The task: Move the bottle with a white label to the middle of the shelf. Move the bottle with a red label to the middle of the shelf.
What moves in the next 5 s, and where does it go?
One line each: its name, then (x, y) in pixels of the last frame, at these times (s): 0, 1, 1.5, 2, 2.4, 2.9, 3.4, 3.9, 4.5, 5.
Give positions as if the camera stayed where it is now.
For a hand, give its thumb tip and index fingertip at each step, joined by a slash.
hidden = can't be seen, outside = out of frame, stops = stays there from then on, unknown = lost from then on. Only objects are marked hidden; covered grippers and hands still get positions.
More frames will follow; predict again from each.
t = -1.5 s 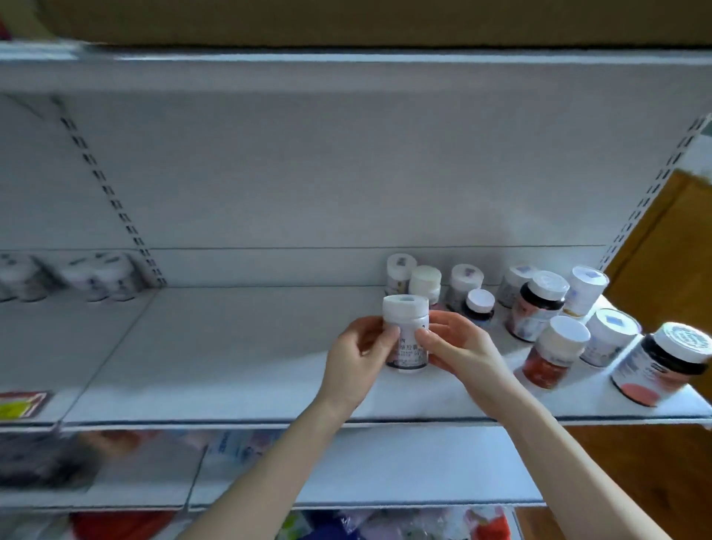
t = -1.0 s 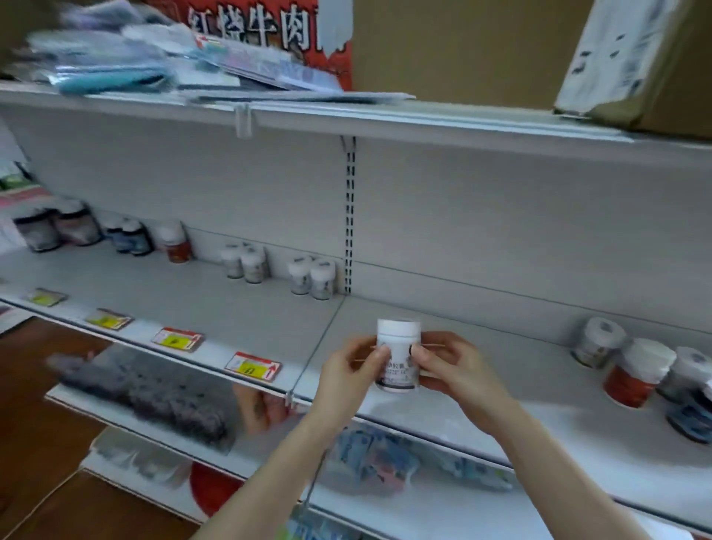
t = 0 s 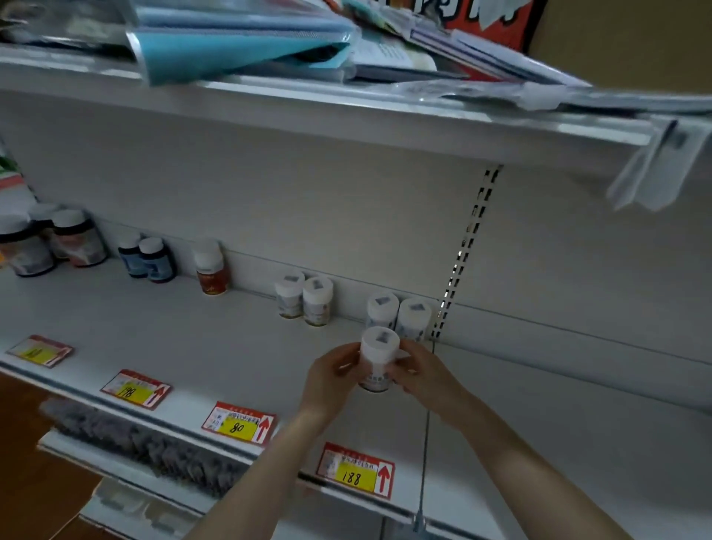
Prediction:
white bottle with white and dark label: (378, 359) (373, 339) stops
left hand: (367, 363)/(368, 346) (355, 332)/(361, 328) (352, 329)/(360, 327) (352, 328)/(361, 330) (610, 434)/(607, 427) outside outside outside outside outside
right hand: (383, 360)/(379, 336) (381, 338)/(371, 340) (382, 339)/(372, 340) (437, 358)/(432, 362) outside outside outside outside outside outside/(510, 534)

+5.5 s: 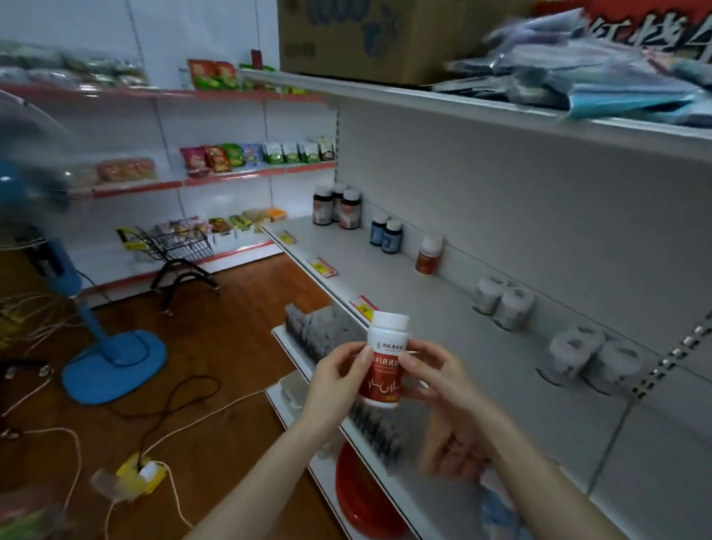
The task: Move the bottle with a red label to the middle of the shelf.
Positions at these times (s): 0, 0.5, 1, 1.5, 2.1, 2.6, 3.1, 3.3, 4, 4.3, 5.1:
white bottle with red label: (384, 359) (355, 248) (388, 243) (425, 272) (444, 263) stops
left hand: (371, 349)/(379, 343) (355, 259)/(350, 233) (379, 255)/(384, 243) (413, 281)/(420, 273) (421, 273)/(429, 273) (419, 272)/(427, 272) (412, 276)/(419, 274) (441, 296)/(452, 297) outside outside outside
right hand: (397, 359)/(393, 348) (362, 244)/(361, 243) (381, 245)/(393, 237) (418, 284)/(430, 277) (436, 272)/(451, 267) (435, 271)/(451, 266) (432, 283)/(445, 287) (462, 305)/(476, 310) unknown

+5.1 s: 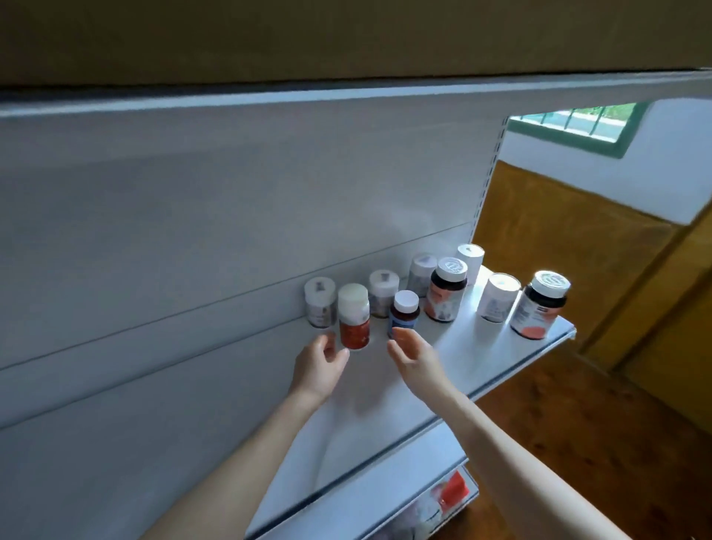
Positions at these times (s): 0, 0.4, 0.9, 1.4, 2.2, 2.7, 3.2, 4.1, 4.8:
red-label bottle with cream cap: (354, 316) (355, 317) (269, 333) outside hidden hidden hidden outside outside
left hand: (344, 350)/(336, 338) (362, 343)/(350, 325) (275, 347)/(269, 335) outside unknown
right hand: (390, 342)/(390, 338) (384, 345)/(361, 331) (297, 348)/(285, 329) outside unknown

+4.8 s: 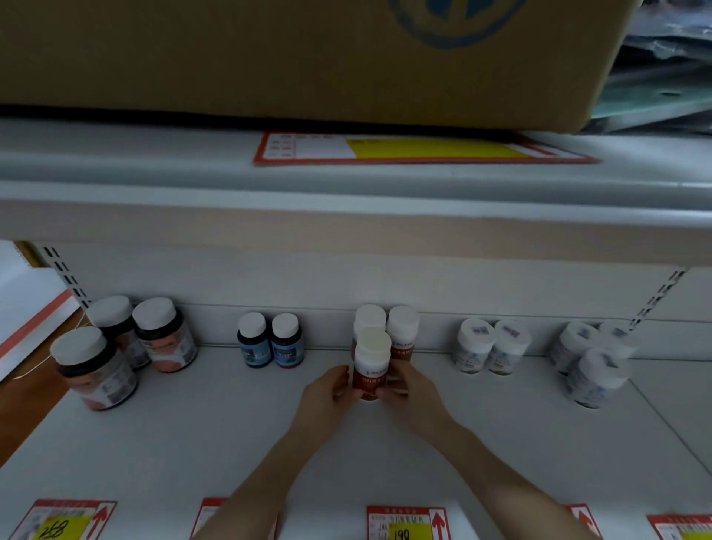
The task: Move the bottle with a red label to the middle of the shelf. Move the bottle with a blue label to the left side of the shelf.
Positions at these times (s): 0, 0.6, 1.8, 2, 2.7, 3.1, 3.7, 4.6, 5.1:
small dark bottle with blue label: outside outside outside outside outside outside outside outside (300, 482)
left hand: (357, 389)/(349, 368) (362, 406)/(371, 414) outside outside outside outside outside outside (284, 512)/(267, 482)
right hand: (378, 388)/(381, 361) (416, 409)/(414, 395) outside outside outside outside outside outside (317, 465)/(302, 457)

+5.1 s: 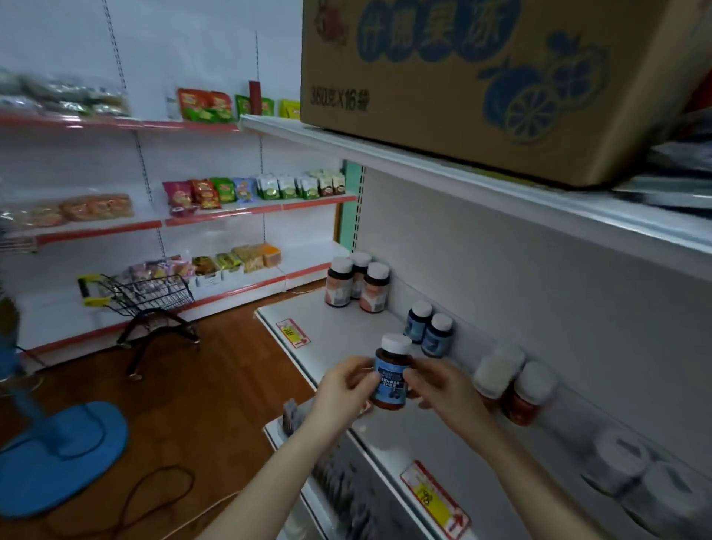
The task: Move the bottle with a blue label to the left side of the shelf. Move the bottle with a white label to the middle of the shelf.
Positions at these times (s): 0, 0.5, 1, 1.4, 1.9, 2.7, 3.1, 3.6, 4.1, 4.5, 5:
small dark bottle with blue label: (392, 372) (386, 336) (400, 332) stops
left hand: (376, 372)/(377, 358) (373, 331)/(385, 323) (389, 329)/(401, 323) (390, 332)/(404, 323) (380, 322)/(385, 321) outside unknown
right hand: (405, 369)/(400, 363) (385, 340)/(395, 329) (400, 341)/(411, 333) (404, 340)/(415, 332) (411, 336)/(419, 335) unknown

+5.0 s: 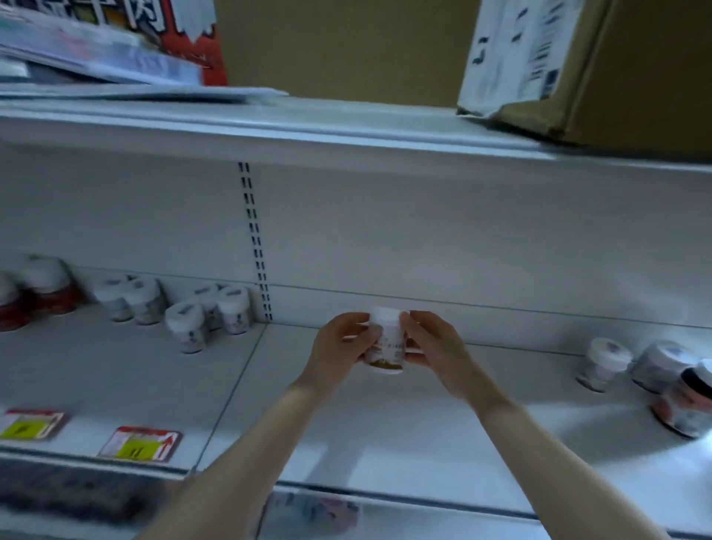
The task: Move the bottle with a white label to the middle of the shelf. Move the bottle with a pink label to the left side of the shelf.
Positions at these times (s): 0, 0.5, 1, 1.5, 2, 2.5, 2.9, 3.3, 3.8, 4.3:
white bottle with white and gold label: (385, 340) (74, 394) outside outside (11, 338) (37, 314) (33, 310) (18, 306) (18, 306) hidden
left hand: (379, 330)/(378, 320) (52, 388)/(61, 374) outside outside (41, 351)/(62, 327) (70, 329)/(88, 308) (73, 327)/(92, 308) (66, 326)/(82, 313) (37, 302)/(52, 311) (322, 393)/(336, 393)
right hand: (401, 316)/(395, 322) (84, 359)/(87, 363) outside outside/(15, 299) (47, 321)/(51, 318) (75, 306)/(87, 305) (80, 303)/(89, 303) (79, 300)/(78, 305) (94, 315)/(99, 334) (376, 423)/(373, 427)

